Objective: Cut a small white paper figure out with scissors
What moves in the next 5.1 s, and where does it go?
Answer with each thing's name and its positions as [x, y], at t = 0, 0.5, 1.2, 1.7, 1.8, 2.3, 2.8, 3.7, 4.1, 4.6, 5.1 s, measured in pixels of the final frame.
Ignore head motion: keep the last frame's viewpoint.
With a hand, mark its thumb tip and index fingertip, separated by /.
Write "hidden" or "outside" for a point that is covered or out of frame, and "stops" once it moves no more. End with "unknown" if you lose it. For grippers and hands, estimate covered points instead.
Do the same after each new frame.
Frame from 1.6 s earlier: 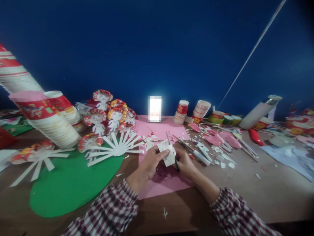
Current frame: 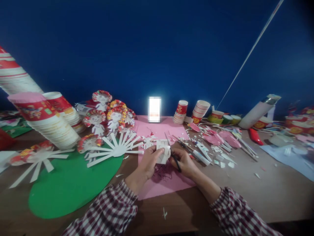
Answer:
small white paper piece: [163, 151] [163, 150] [163, 152] [161, 149] [160, 149] [159, 145] stops
left hand: [166, 148]/[166, 149] [165, 148]/[166, 149] [166, 150]/[165, 151] [163, 148]/[161, 152] [162, 148]/[161, 150] [161, 149]/[159, 144] [160, 145]/[156, 142] [158, 144]/[156, 144] [159, 145]/[158, 144] stops

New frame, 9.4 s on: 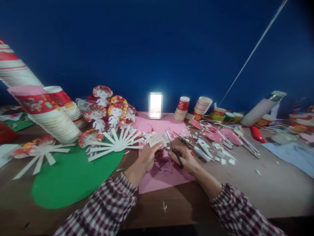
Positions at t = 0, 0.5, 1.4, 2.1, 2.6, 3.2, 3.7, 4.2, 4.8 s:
right hand: [167, 154]/[172, 158] [166, 156]/[169, 158] [167, 158]/[170, 160] [166, 161]/[171, 163] [167, 159]/[172, 161] [165, 161]/[171, 163] stops

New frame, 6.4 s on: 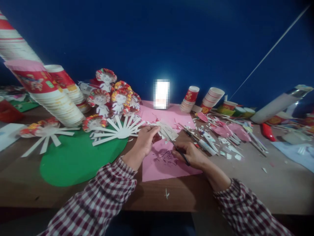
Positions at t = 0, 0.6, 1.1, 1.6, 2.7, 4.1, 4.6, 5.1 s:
left hand: [162, 126]/[161, 128] [162, 127]/[160, 129] [164, 128]/[162, 131] [163, 128]/[161, 131] [164, 128]/[162, 132] [165, 129]/[161, 131] [167, 130]/[160, 132] [168, 130]/[161, 133]

